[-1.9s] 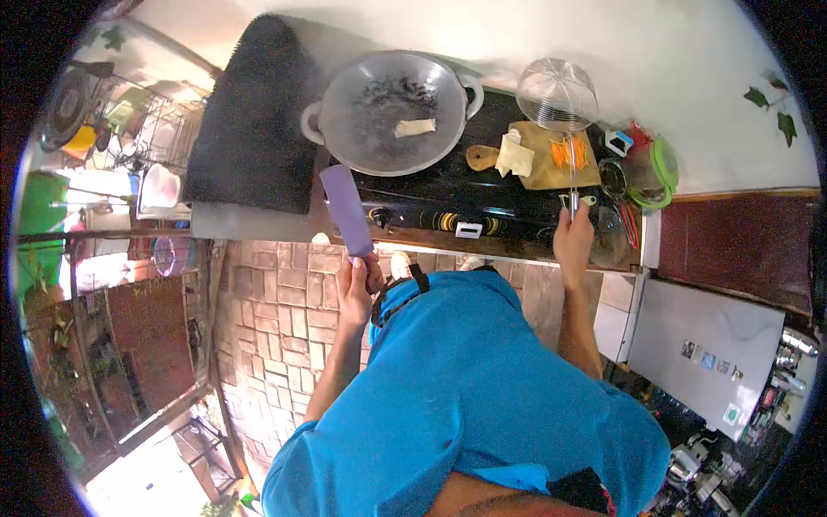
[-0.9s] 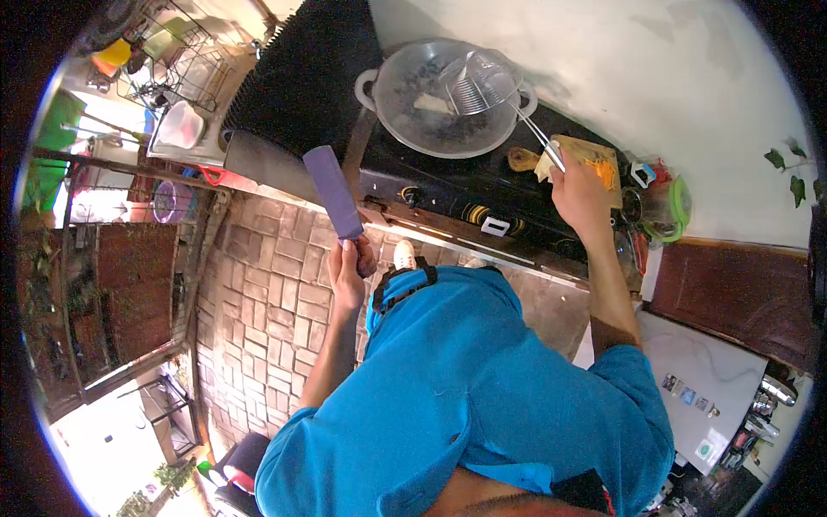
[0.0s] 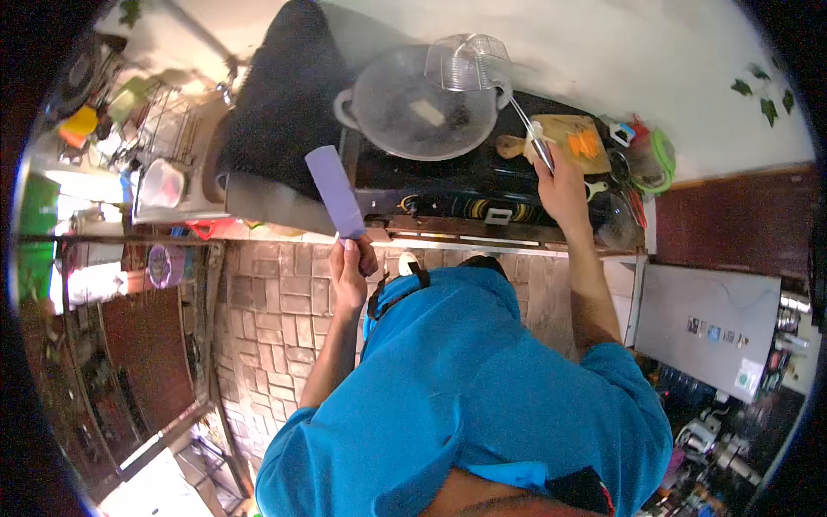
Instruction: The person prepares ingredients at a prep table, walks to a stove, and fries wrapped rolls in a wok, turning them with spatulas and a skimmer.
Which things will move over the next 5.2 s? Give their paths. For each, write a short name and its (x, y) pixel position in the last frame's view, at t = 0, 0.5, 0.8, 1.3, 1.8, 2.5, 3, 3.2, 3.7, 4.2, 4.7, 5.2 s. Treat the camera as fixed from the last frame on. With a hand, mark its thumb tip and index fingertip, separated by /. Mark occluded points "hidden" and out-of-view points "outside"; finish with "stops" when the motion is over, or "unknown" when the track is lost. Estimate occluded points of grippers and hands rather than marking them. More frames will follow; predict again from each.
wire skimmer with steel handle: (491, 78) (576, 129) (568, 135) (574, 134) (557, 124) stops
purple spatula: (337, 196) (439, 187) (464, 215) (437, 230) (428, 208) (358, 107) (364, 187) (523, 79) (450, 122) (503, 114) (452, 112) (439, 104)
wrapped spring roll: (428, 112) (428, 112) (428, 112) (428, 112) (428, 112) (428, 112) (428, 112) (428, 112) (428, 112) (428, 112) (411, 101) (402, 101)
left hand: (347, 239)/(365, 245) (442, 230)/(457, 239) (472, 256)/(481, 259) (447, 271)/(460, 275) (424, 249)/(436, 247) (380, 294)/(388, 276) (373, 293)/(383, 280) (380, 297)/(388, 282) (402, 294)/(403, 278) (417, 290)/(416, 274) (406, 292)/(403, 278) (403, 290)/(403, 278)
right hand: (540, 160)/(546, 145) (576, 196)/(580, 199) (566, 200)/(574, 199) (570, 208)/(584, 193) (430, 269)/(428, 252) (418, 148)/(426, 143) (425, 201)/(431, 198) (516, 126)/(520, 128) (501, 162)/(500, 163) (532, 126)/(535, 131) (478, 113)/(477, 115) (464, 101)/(463, 102)

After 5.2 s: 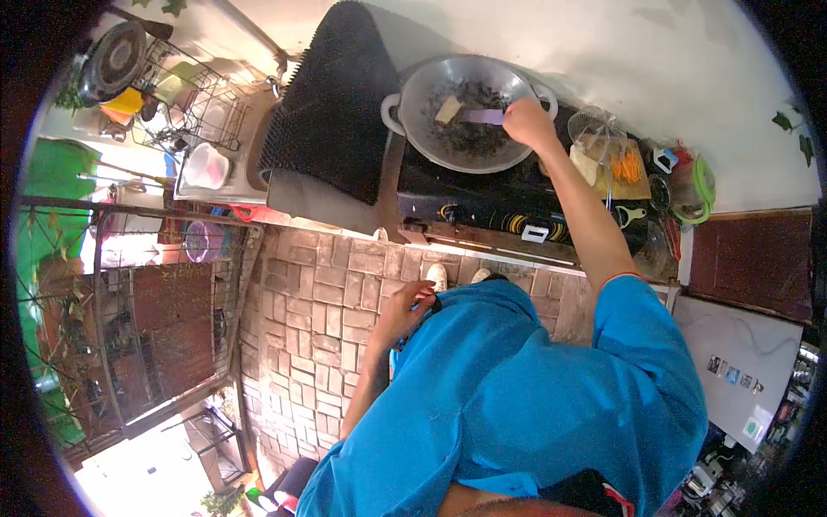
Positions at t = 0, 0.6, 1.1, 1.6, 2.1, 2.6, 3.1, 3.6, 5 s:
purple spatula: (485, 116) (446, 98) (464, 108) (471, 116) (461, 106) (452, 93) (454, 92) (482, 94) (500, 115)
wrapped spring roll: (448, 110) (405, 97) (431, 107) (436, 110) (419, 93) (411, 83) (420, 88) (463, 117) (463, 117)
left hand: (432, 297)/(433, 285) (426, 300)/(426, 287) (424, 303)/(424, 289) (423, 301)/(423, 288) (423, 302)/(424, 289) (422, 307)/(422, 294) stops
right hand: (509, 116)/(508, 117) (474, 100)/(469, 102) (487, 109)/(487, 111) (496, 117)/(498, 121) (489, 110)/(483, 113) (479, 96)/(475, 96) (483, 97)/(479, 98) (509, 100)/(507, 101) (522, 126)/(522, 124)

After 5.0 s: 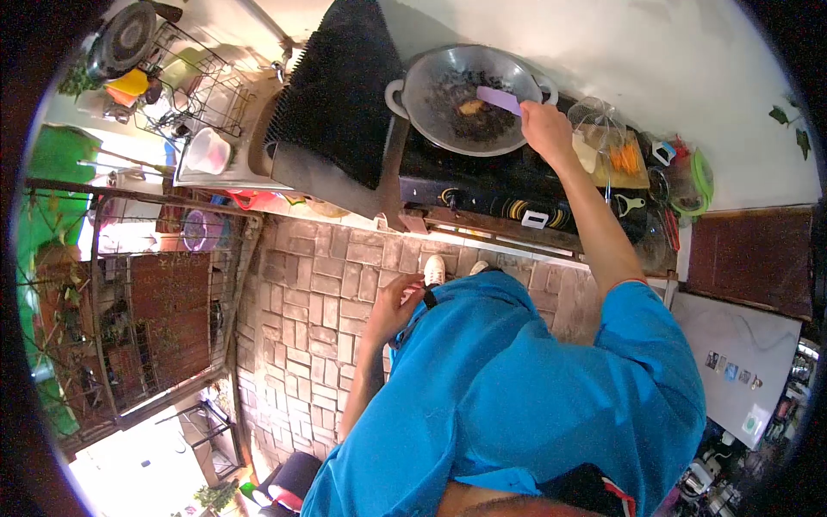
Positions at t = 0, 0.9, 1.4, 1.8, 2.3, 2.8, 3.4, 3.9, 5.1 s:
purple spatula: (501, 100) (492, 115) (485, 117) (486, 122) (522, 201) (615, 222) (641, 200) (648, 193) (652, 172)
left hand: (423, 292)/(423, 278) (410, 271)/(412, 258) (391, 269)/(396, 257) (398, 270)/(402, 258) (440, 250)/(440, 243) (487, 255)/(493, 249) (543, 277)/(544, 271) (535, 271)/(535, 265) (528, 273)/(526, 267)
right hand: (524, 110)/(523, 109) (511, 126)/(513, 127) (501, 132)/(506, 135) (505, 131)/(511, 138) (533, 253)/(529, 247) (609, 264)/(611, 254) (645, 236)/(652, 223) (649, 226)/(654, 216) (652, 195)/(657, 185)

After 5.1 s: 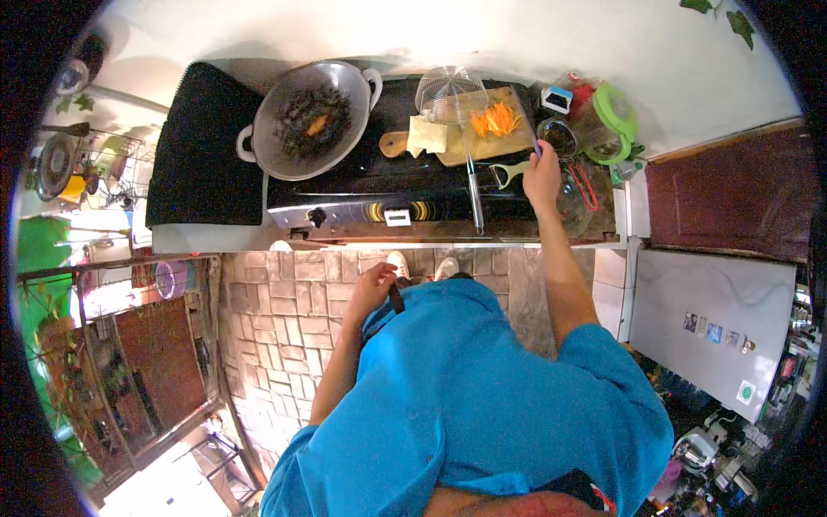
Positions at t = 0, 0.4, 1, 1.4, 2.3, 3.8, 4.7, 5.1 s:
purple spatula: (527, 127) (520, 123) (510, 131) stops
long metal spatula: hidden hidden hidden hidden hidden hidden (137, 289) (230, 322)
left hand: (393, 275)/(394, 269) (395, 279)/(396, 272) (393, 276)/(388, 275) (355, 304)/(353, 305) (183, 319)/(182, 313) (108, 203)/(107, 193) (133, 311)/(129, 299) (208, 338)/(205, 331)
right hand: (535, 153)/(541, 140) (526, 159)/(537, 142) (464, 235)/(474, 217) (356, 277)/(356, 275) (185, 310)/(184, 305) (134, 265)/(135, 260) (170, 336)/(166, 332) (234, 380)/(241, 377)

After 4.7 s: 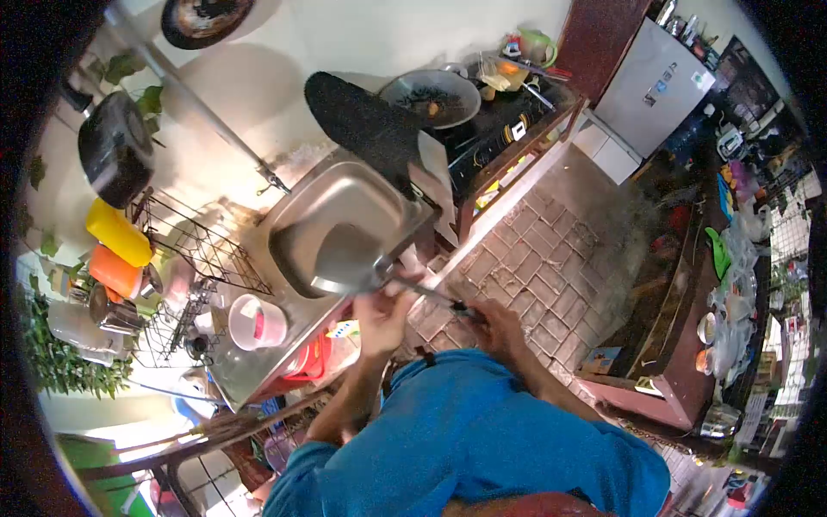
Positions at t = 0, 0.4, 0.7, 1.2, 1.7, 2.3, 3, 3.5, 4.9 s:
long metal spatula: (388, 275) (552, 149) (511, 100) (500, 72) (483, 70) (454, 76) (466, 88) stops
left hand: (412, 292)/(398, 272) (504, 283)/(492, 285) (494, 229)/(487, 233) (489, 157)/(487, 170) (480, 164)/(482, 179) (485, 157)/(495, 162) (522, 213)/(523, 215) (530, 214)/(530, 216) (539, 247)/(537, 248)
right hand: (469, 319)/(469, 304) (585, 215)/(586, 205) (550, 129)/(549, 123) (541, 96)/(538, 90) (521, 79)/(516, 77) (483, 67)/(482, 68) (490, 70)/(496, 74) (485, 75)/(490, 81) (480, 86)/(489, 91)

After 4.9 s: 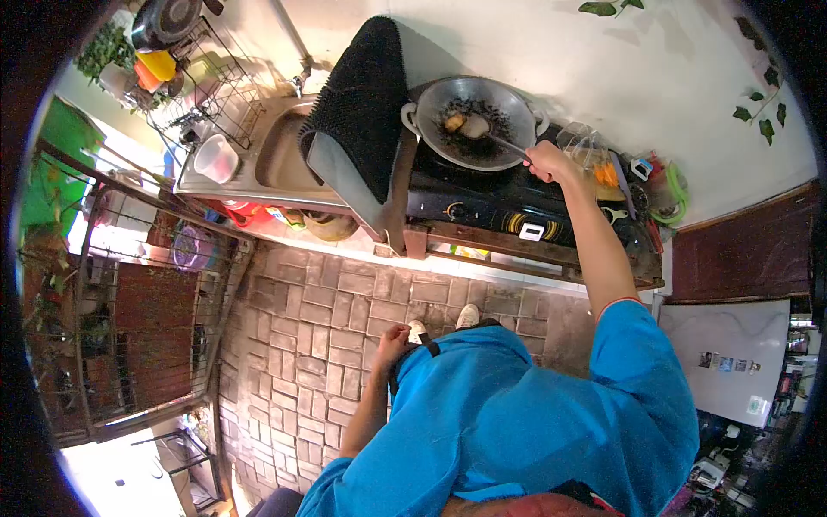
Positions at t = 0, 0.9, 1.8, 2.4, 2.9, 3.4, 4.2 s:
wrapped spring roll: (454, 121) (472, 135) (472, 135) hidden hidden hidden hidden
long metal spatula: (500, 141) (503, 128) (540, 155) (517, 149) (522, 166) (515, 163) (528, 165)
left hand: (409, 329)/(411, 328) (410, 339)/(413, 338) (460, 220)/(444, 227) (461, 216)/(462, 222) (459, 216)/(455, 211) (461, 209)/(460, 218) (459, 220)/(454, 216)
right hand: (526, 152)/(530, 165) (532, 144)/(542, 152) (555, 173)/(564, 166) (541, 164)/(552, 159) (546, 182)/(561, 182) (541, 179)/(556, 178) (554, 183)/(568, 181)

